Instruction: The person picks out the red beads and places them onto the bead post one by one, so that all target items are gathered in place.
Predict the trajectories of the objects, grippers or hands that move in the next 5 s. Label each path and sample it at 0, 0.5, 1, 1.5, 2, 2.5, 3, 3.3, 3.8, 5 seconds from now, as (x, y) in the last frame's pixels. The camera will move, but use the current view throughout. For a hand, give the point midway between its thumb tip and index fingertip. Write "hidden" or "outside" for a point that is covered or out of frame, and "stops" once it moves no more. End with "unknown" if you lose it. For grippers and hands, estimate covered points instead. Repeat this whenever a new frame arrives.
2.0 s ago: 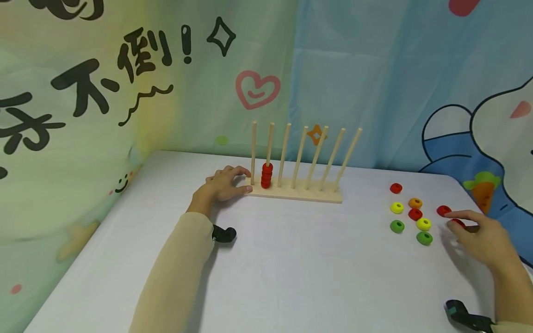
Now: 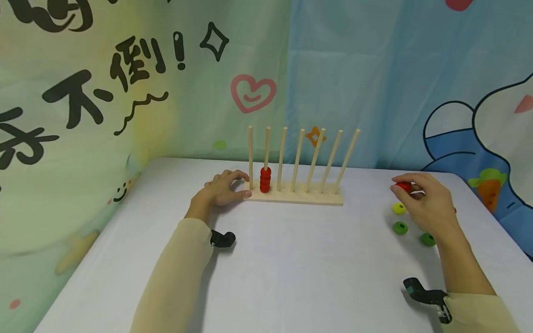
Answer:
red wooden bead: (404, 187) (385, 176) (370, 167) (356, 162) (340, 166) (321, 162) (309, 161) (300, 160) (293, 161) (275, 134)
right hand: (396, 184) (382, 178) (369, 168) (355, 162) (338, 163) (319, 160) (309, 160) (300, 159) (291, 159) (277, 134)

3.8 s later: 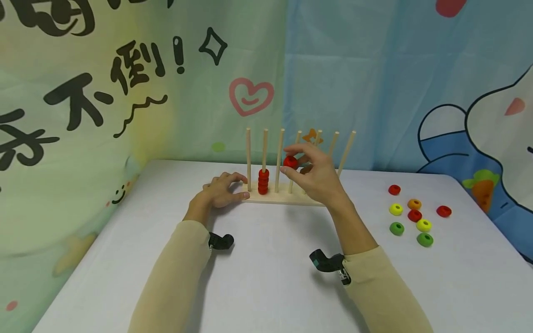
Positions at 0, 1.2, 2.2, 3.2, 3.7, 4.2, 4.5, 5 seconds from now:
red wooden bead: (291, 163) (273, 136) (274, 131) (264, 168) stops
right hand: (289, 161) (275, 135) (274, 128) (267, 134) (274, 137) (301, 154) (313, 160) (336, 168)

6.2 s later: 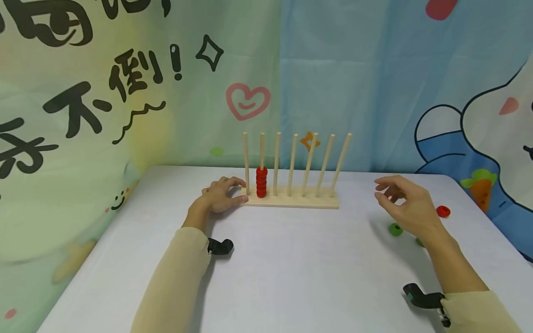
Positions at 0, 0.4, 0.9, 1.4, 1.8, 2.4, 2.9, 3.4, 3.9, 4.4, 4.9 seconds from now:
red wooden bead: (409, 215) (409, 215) (409, 215) (409, 215) (409, 215) (411, 216) (410, 207) (410, 202) (400, 194) (386, 192) (370, 183)
right hand: (379, 189) (392, 195) (406, 200) (411, 206) (410, 211) (410, 216) (410, 208) (405, 201) (399, 194) (387, 192) (372, 183)

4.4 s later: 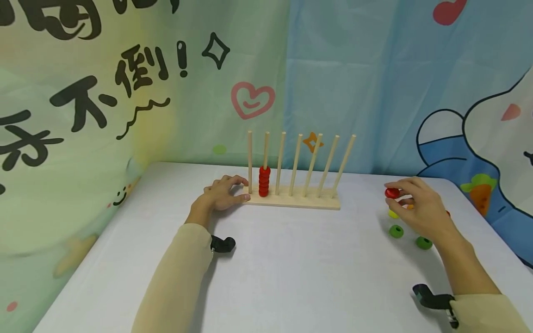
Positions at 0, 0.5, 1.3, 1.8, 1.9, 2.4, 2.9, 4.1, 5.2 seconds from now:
red wooden bead: (392, 193) (379, 185) (358, 177) (343, 179) (340, 178) (330, 176) (320, 170) (289, 156) (270, 137)
right hand: (389, 194) (375, 185) (356, 178) (342, 179) (339, 179) (328, 176) (317, 172) (289, 157) (271, 139)

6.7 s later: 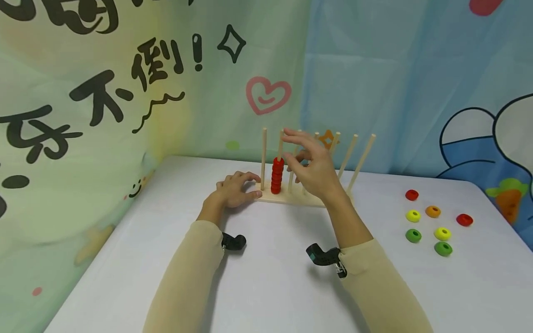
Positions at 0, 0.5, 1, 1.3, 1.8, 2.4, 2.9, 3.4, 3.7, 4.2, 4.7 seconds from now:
right hand: (289, 148) (295, 155) (318, 161) (336, 162) (363, 171) (381, 181) (399, 188) (420, 189) (428, 187) (441, 196) (449, 199)

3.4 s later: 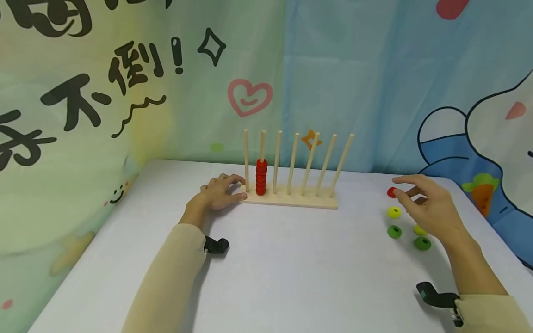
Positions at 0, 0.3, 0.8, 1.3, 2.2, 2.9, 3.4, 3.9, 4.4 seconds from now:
red wooden bead: (440, 215) (440, 215) (440, 215) (440, 215) (440, 215) (440, 217) (437, 223) (437, 218) (429, 203)
right hand: (397, 187) (405, 185) (418, 193) (426, 196) (438, 207) (433, 215) (429, 222) (431, 216) (422, 198)

